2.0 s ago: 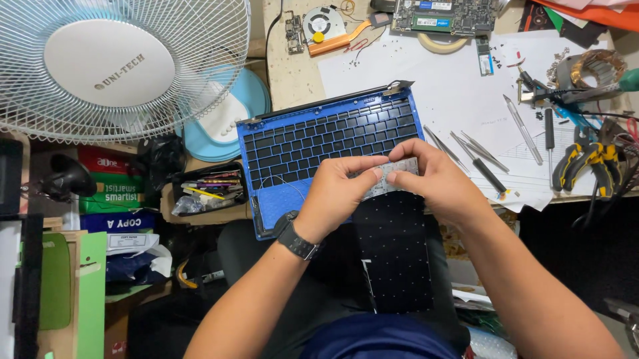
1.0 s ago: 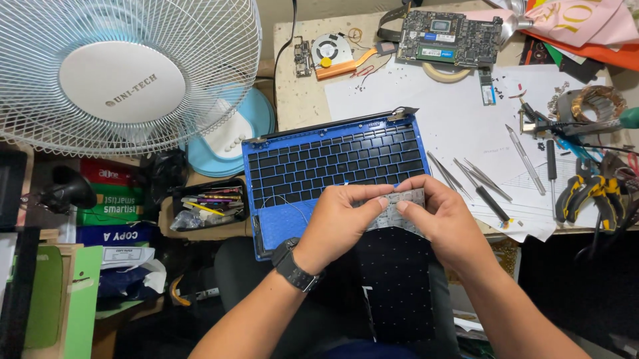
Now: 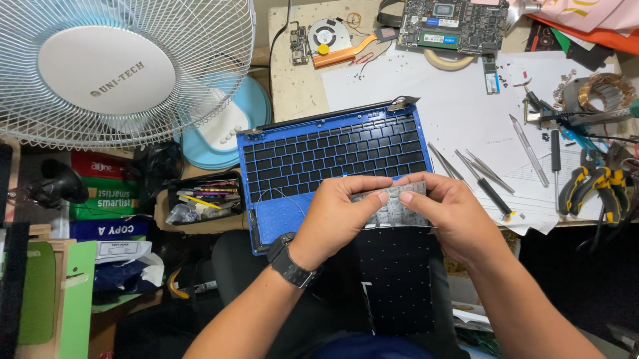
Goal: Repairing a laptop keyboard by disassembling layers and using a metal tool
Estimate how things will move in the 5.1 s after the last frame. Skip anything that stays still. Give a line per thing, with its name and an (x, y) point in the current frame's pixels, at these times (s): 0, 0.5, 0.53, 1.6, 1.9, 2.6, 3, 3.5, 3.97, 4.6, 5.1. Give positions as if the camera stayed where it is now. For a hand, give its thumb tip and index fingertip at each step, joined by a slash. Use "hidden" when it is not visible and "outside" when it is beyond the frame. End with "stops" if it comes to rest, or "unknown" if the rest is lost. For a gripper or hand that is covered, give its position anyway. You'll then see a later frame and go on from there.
left hand: (386, 194)/(392, 178) (387, 194)/(391, 179) (387, 194)/(391, 179) (386, 199)/(393, 185) (384, 198)/(392, 186) (386, 196)/(391, 184) (385, 193)/(391, 185) (385, 195)/(392, 187) (386, 195)/(395, 188) (388, 200)/(396, 192) (387, 201)/(395, 194)
right hand: (401, 197)/(395, 185) (402, 201)/(395, 188) (403, 202)/(396, 188) (402, 205)/(393, 196) (402, 203)/(395, 189) (399, 205)/(391, 187) (399, 203)/(394, 187) (400, 205)/(394, 189) (401, 204)/(397, 188) (405, 213)/(400, 203) (397, 214)/(394, 206)

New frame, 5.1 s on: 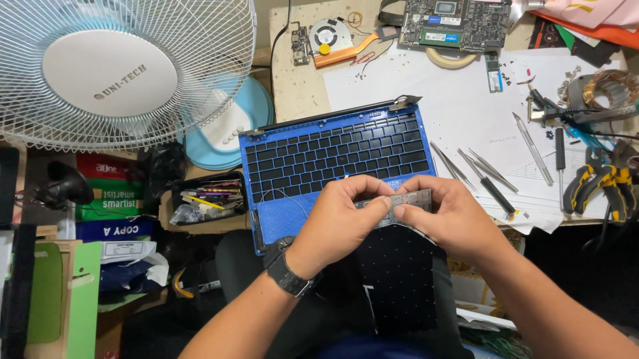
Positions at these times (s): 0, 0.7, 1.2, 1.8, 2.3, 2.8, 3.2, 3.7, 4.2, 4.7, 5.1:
right hand: (399, 214)/(395, 205) (394, 215)/(394, 205) (395, 215)/(393, 204) (396, 213)/(395, 203) (398, 210)/(392, 199) (400, 208)/(397, 198) (397, 209)/(396, 196) (394, 207)/(391, 194) stops

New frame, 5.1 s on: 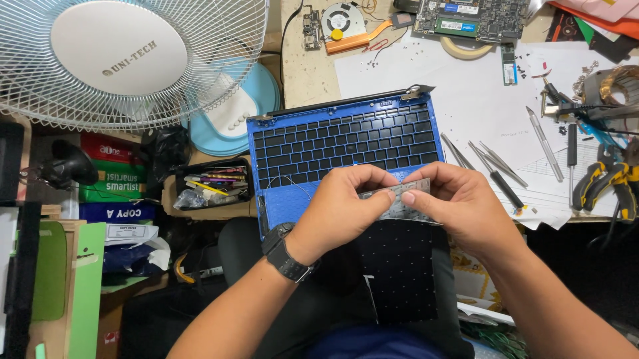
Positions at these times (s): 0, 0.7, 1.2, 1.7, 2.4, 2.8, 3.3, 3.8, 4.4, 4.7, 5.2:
laptop keyboard with silver plate and black backing sheet: (398, 212) (396, 214) (396, 213) (394, 211) (382, 210) (375, 218) (372, 218) stops
left hand: (390, 193)/(398, 184) (389, 196)/(398, 189) (386, 195)/(394, 189) (384, 197)/(392, 192) (371, 195)/(379, 190) (362, 188)/(370, 182) (359, 183)/(366, 177) (362, 185)/(368, 178) (362, 188)/(370, 180) (363, 190)/(372, 181) (363, 192)/(374, 184)
right hand: (402, 200)/(402, 184) (403, 201)/(401, 181) (404, 203)/(402, 179) (401, 198)/(396, 178) (391, 212)/(398, 170) (390, 228)/(390, 217) (390, 227)/(388, 200) (389, 227)/(386, 192) (391, 217)/(385, 193) stops

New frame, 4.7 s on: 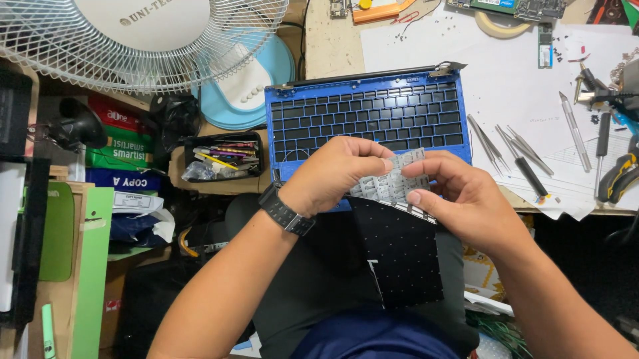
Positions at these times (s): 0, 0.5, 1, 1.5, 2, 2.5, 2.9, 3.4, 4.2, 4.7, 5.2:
laptop keyboard with silver plate and black backing sheet: (392, 197) (392, 196) (393, 197) (392, 197) (393, 197) (400, 197) (406, 200) (406, 206) stops
left hand: (387, 168)/(395, 160) (387, 170)/(398, 163) (389, 169)/(398, 162) (387, 169)/(396, 165) (386, 166)/(395, 161) (390, 170)/(399, 167) (406, 182)/(412, 184) (392, 197)/(414, 187) (398, 191)/(397, 181) (400, 189)/(399, 191) (405, 190)/(404, 191)
right hand: (411, 198)/(406, 174) (410, 196)/(407, 174) (409, 196)/(406, 173) (405, 200)/(403, 175) (405, 200)/(399, 177) (415, 189)/(418, 158) (414, 190)/(406, 165) (415, 189)/(412, 177) (411, 188)/(411, 183) stops

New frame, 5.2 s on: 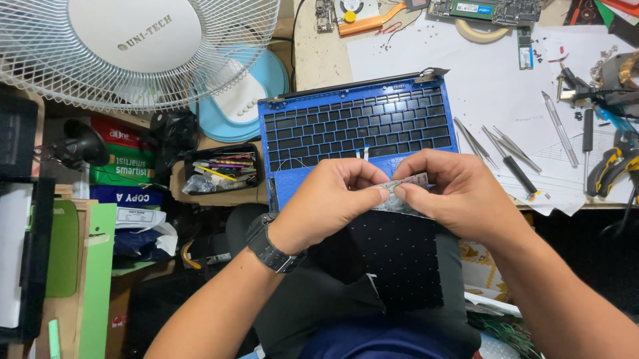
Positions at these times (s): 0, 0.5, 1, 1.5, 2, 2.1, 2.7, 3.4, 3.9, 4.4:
laptop keyboard with silver plate and black backing sheet: (394, 207) (395, 207) (395, 209) (396, 208) (400, 212) (401, 212) (401, 215) stops
left hand: (391, 192)/(391, 192) (390, 194)/(393, 193) (390, 195)/(390, 197) (382, 195)/(397, 193) (393, 199)/(401, 198) (393, 199)/(403, 198) (390, 202)/(398, 202) (396, 206)/(394, 189) (396, 208)/(394, 188) (393, 208)/(410, 201)
right hand: (398, 189)/(395, 188) (399, 190)/(394, 187) (398, 193)/(393, 189) (405, 191)/(396, 178) (412, 201)/(401, 192) (411, 202)/(401, 192) (411, 208)/(400, 194) (412, 210)/(400, 195) (413, 208)/(396, 181) (419, 209)/(411, 193)

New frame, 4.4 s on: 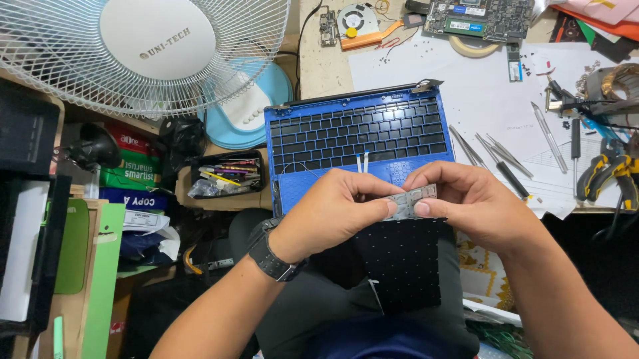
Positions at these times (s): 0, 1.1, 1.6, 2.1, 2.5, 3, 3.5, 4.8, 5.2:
laptop keyboard with silver plate and black backing sheet: (405, 213) (403, 221) (404, 219) (403, 218) (405, 216) (405, 216) (400, 223) (449, 235) (444, 167)
left hand: (393, 206)/(409, 199) (392, 215)/(404, 206) (386, 213)/(399, 209) (387, 212)/(398, 210) (390, 209)/(402, 206) (389, 210)/(400, 208) (385, 218)/(398, 211) (394, 285)/(434, 268) (379, 197)/(420, 180)
right hand: (418, 208)/(410, 193) (416, 217)/(412, 203) (418, 218)/(410, 202) (419, 215)/(410, 201) (420, 215)/(413, 202) (419, 214)/(414, 203) (416, 223)/(406, 209) (494, 172)/(533, 127) (471, 118)/(499, 114)

